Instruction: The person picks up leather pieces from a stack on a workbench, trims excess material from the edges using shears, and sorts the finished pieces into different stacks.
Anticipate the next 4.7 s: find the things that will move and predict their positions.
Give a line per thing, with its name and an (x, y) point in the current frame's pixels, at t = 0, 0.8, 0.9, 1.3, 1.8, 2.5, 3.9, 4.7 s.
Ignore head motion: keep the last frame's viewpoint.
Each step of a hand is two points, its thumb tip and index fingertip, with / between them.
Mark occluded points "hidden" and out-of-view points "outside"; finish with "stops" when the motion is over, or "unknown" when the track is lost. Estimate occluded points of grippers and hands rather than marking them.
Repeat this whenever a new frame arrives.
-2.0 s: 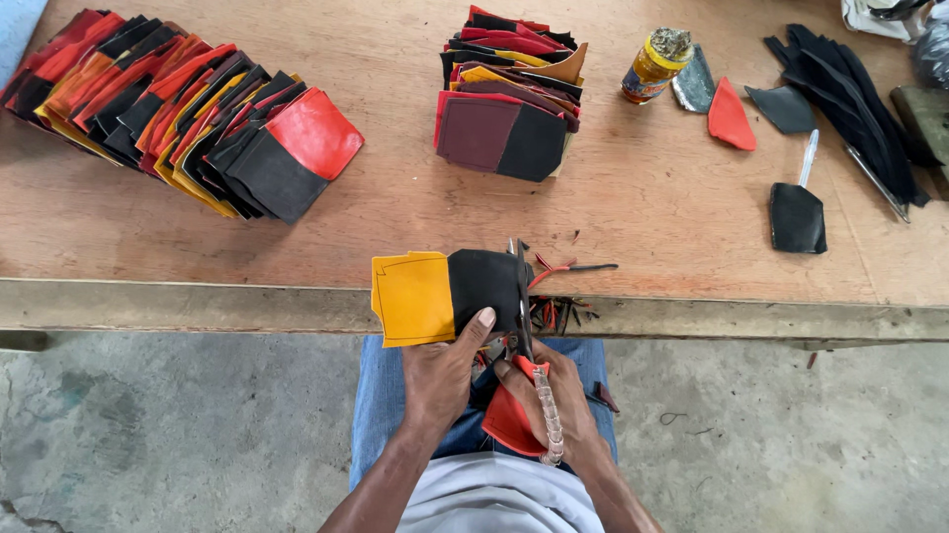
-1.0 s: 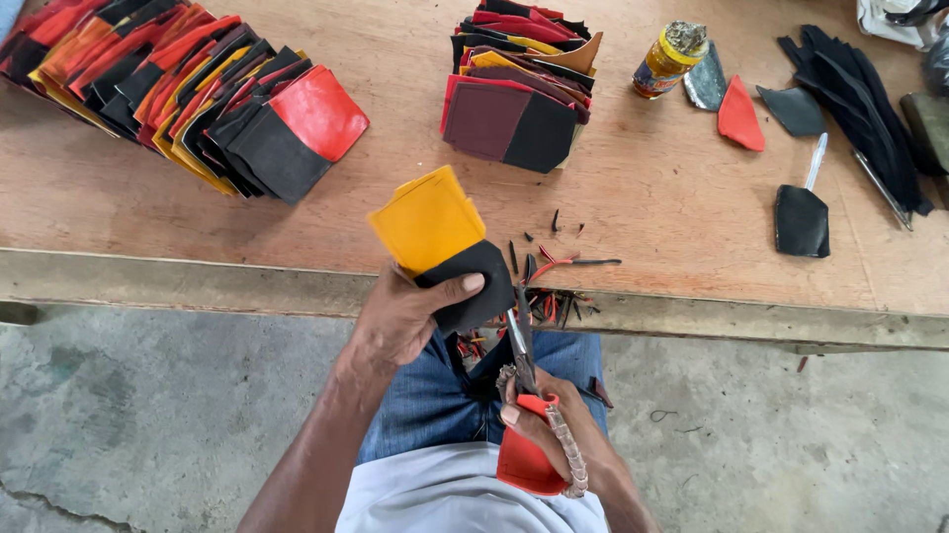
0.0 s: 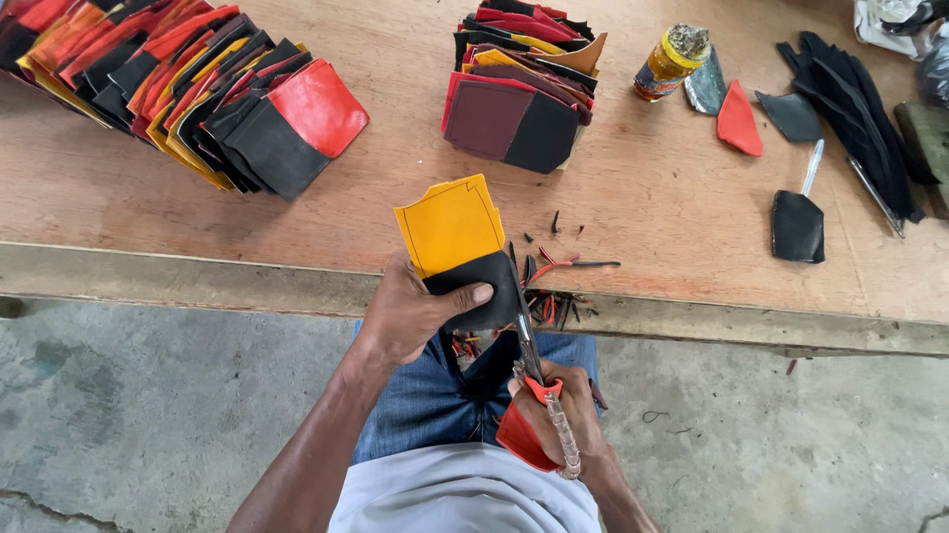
metal shears with red-wrapped handle: (534, 370) (534, 367) (533, 359) (538, 356) (539, 362) (542, 359) (524, 400) (508, 369)
yellow and black leather piece: (460, 256) (475, 285) (479, 289) (489, 295) (487, 298) (495, 323) (436, 364) (445, 228)
left hand: (488, 292)/(485, 257) (487, 282)/(491, 264) (492, 287)/(496, 272) (502, 293)/(506, 279) (496, 293)/(500, 276) (505, 294)/(509, 275) (472, 364)/(474, 340) (454, 263)/(446, 229)
right hand: (513, 386)/(527, 399) (509, 381)/(525, 389) (507, 374)/(518, 376) (506, 367)/(506, 351) (514, 374)/(510, 368) (517, 370)/(523, 377) (506, 425)/(524, 419) (480, 385)/(495, 382)

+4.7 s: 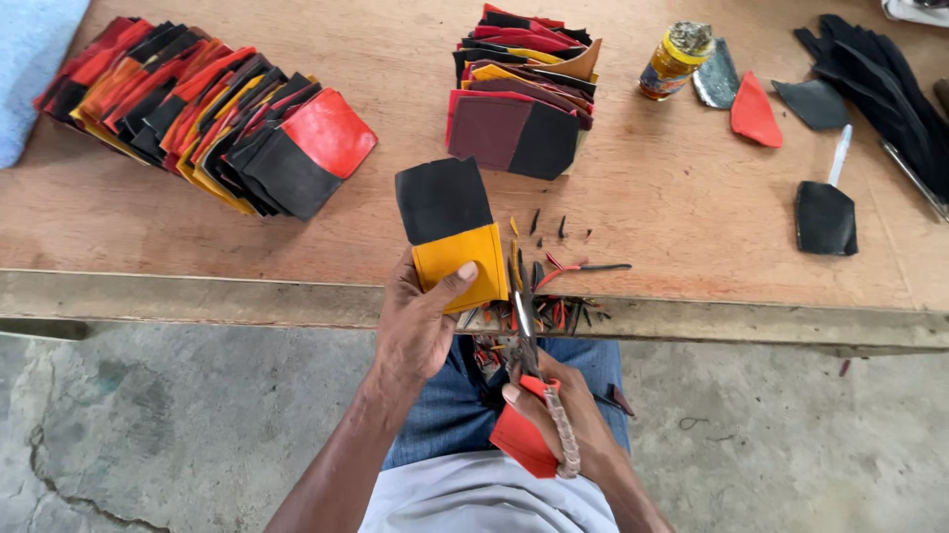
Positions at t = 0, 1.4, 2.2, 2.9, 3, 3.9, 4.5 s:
metal shears with red-wrapped handle: (531, 370) (583, 366) (579, 363) (583, 369) (584, 368) (591, 370) (539, 365)
yellow and black leather piece: (452, 235) (311, 183) (308, 117) (294, 124) (305, 146) stops
maroon and black leather piece: (513, 136) (513, 136) (513, 136) (513, 136) (513, 136) (533, 140) (449, 211)
left hand: (471, 269)/(462, 237) (325, 139)/(316, 117) (309, 160)/(332, 128) (317, 168)/(318, 160) (323, 173)/(323, 163) (492, 135)/(501, 109) (470, 245)/(463, 217)
right hand: (503, 387)/(520, 383) (557, 388)/(567, 379) (557, 387)/(563, 380) (557, 389)/(566, 386) (560, 389)/(568, 388) (567, 388)/(578, 399) (515, 387)/(525, 382)

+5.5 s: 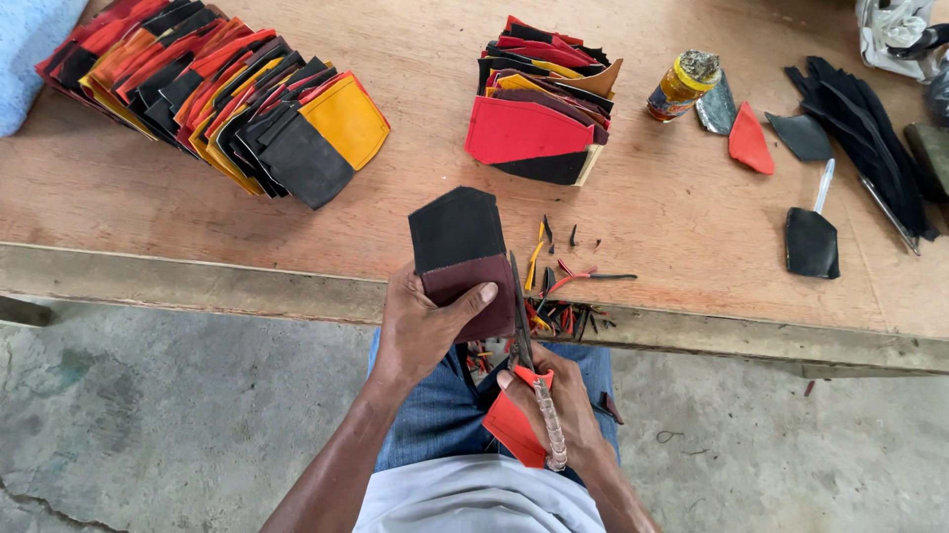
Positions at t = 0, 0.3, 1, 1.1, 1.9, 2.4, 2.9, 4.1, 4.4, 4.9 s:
metal shears with red-wrapped handle: (528, 364) (530, 368) (538, 365) (538, 368) (535, 381) (546, 410) (546, 404) (523, 365) (525, 366) (521, 388)
maroon and black leather piece: (464, 264) (465, 269) (481, 295) (481, 298) (482, 319) (447, 353) (451, 363) (462, 282) (464, 284) (476, 302)
left hand: (490, 288)/(487, 266) (494, 293)/(490, 274) (511, 324)/(505, 297) (506, 322)/(501, 297) (490, 296)/(496, 286) (480, 344)/(493, 327) (487, 356)/(498, 334) (483, 302)/(464, 252) (486, 305)/(466, 256) (479, 293)/(485, 270)
right hand: (500, 376)/(520, 383) (510, 379)/(522, 392) (513, 372)/(510, 372) (514, 376)/(510, 378) (512, 394)/(518, 403) (528, 439)/(545, 426) (532, 422)/(559, 436) (496, 383)/(499, 375) (500, 379)/(517, 389) (497, 402)/(508, 413)

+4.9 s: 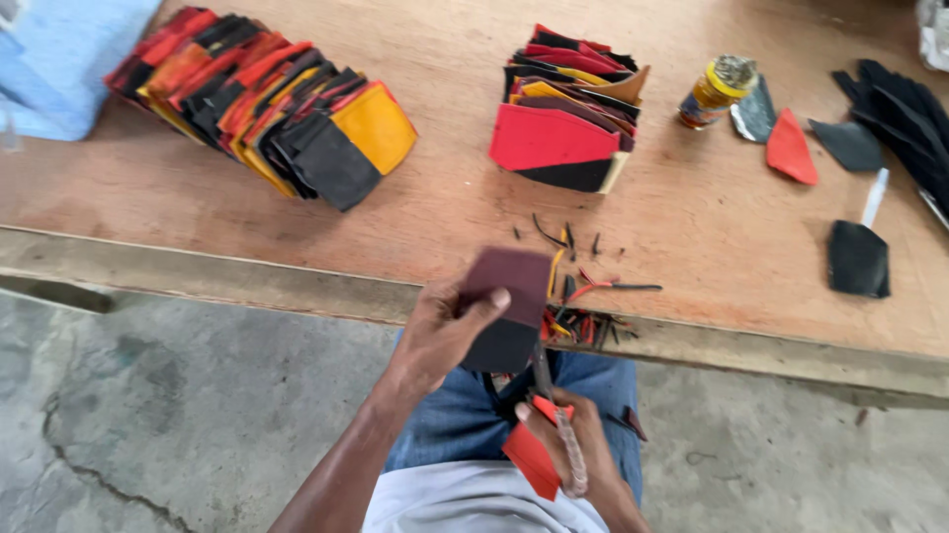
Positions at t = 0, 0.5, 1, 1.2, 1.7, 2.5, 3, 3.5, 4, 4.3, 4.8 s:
metal shears with red-wrapped handle: (546, 397) (560, 389) (560, 394) (562, 398) (567, 397) (565, 369) (567, 373) (561, 377) (565, 373) stops
maroon and black leather piece: (503, 308) (372, 177) (348, 157) (371, 163) stops
red and black leather piece: (553, 147) (553, 147) (553, 147) (553, 147) (560, 167) (510, 261) (505, 265) (504, 276) (505, 282) (505, 286) (518, 307)
left hand: (505, 299)/(513, 277) (348, 183)/(332, 157) (434, 170)/(442, 104) (519, 168)/(537, 115) (542, 161)/(544, 138) (522, 288)/(524, 266) (521, 293)/(523, 275) (518, 288)/(517, 274) (522, 295)/(521, 281) (520, 295)/(519, 283) (529, 307)/(530, 302)
right hand: (522, 410)/(533, 421) (535, 410)/(547, 420) (537, 416)/(548, 423) (538, 416)/(551, 424) (542, 414)/(550, 423) (540, 388)/(556, 391) (541, 387)/(564, 396) (539, 397)/(553, 403) (542, 386)/(558, 396) (545, 388)/(553, 401) (540, 378)/(541, 372)

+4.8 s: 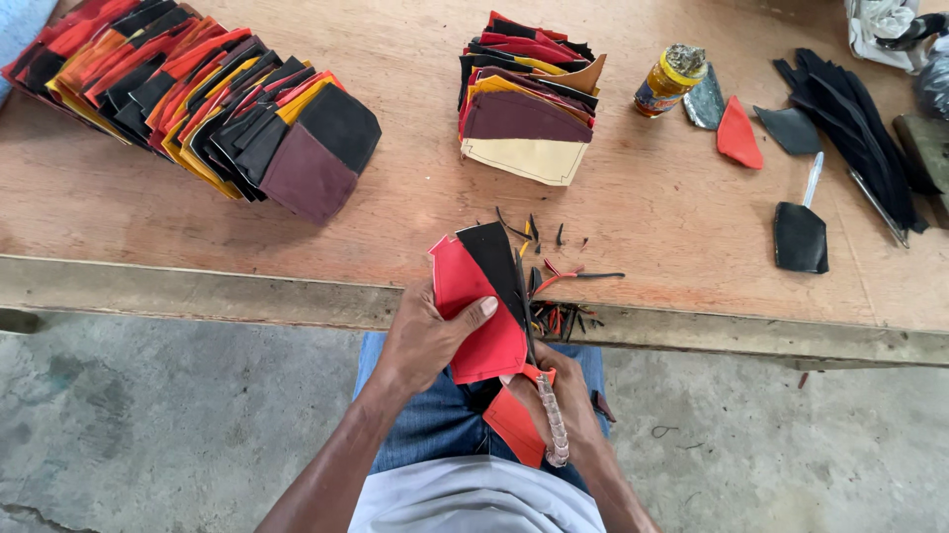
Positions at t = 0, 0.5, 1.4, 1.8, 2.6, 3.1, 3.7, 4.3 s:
metal shears with red-wrapped handle: (532, 361) (533, 368) (539, 388) (530, 405) (536, 408) (532, 401) (530, 399) (542, 382)
red and black leather piece: (480, 302) (480, 312) (469, 336) (424, 350) (424, 352) (430, 362) (436, 378) (443, 234)
left hand: (492, 302)/(492, 297) (491, 301)/(489, 294) (491, 313)/(496, 301) (461, 341)/(476, 321) (465, 350)/(477, 328) (473, 364)/(478, 350) (490, 369)/(484, 360) (439, 266)/(437, 230)
right hand: (505, 371)/(506, 365) (513, 383)/(514, 383) (512, 408)/(525, 410) (514, 440)/(531, 424) (519, 429)/(539, 429) (513, 423)/(538, 422) (510, 417)/(535, 421) (516, 404)/(526, 402)

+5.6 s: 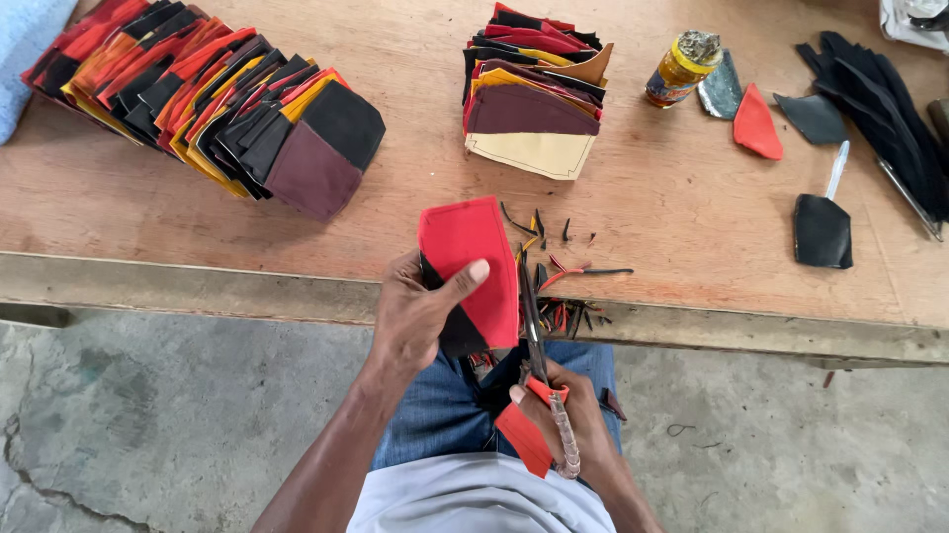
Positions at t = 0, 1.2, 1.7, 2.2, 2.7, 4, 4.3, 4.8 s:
red and black leather piece: (470, 277) (317, 140) stops
maroon and cream leather piece: (532, 132) (532, 132) (532, 132) (525, 125) (492, 155) (484, 275) (482, 278) (502, 309)
left hand: (485, 269)/(479, 247) (280, 151)/(246, 95) (478, 113)/(515, 60) (487, 141)/(487, 91) (470, 110)/(468, 95) (511, 285)/(487, 225) (508, 288)/(490, 233) (528, 314)/(522, 276)
right hand: (516, 390)/(533, 399) (523, 393)/(525, 384) (527, 400)/(533, 402) (529, 398)/(534, 399) (528, 403)/(533, 404) (511, 375)/(529, 389) (516, 378)/(528, 395) (524, 378)/(523, 361)

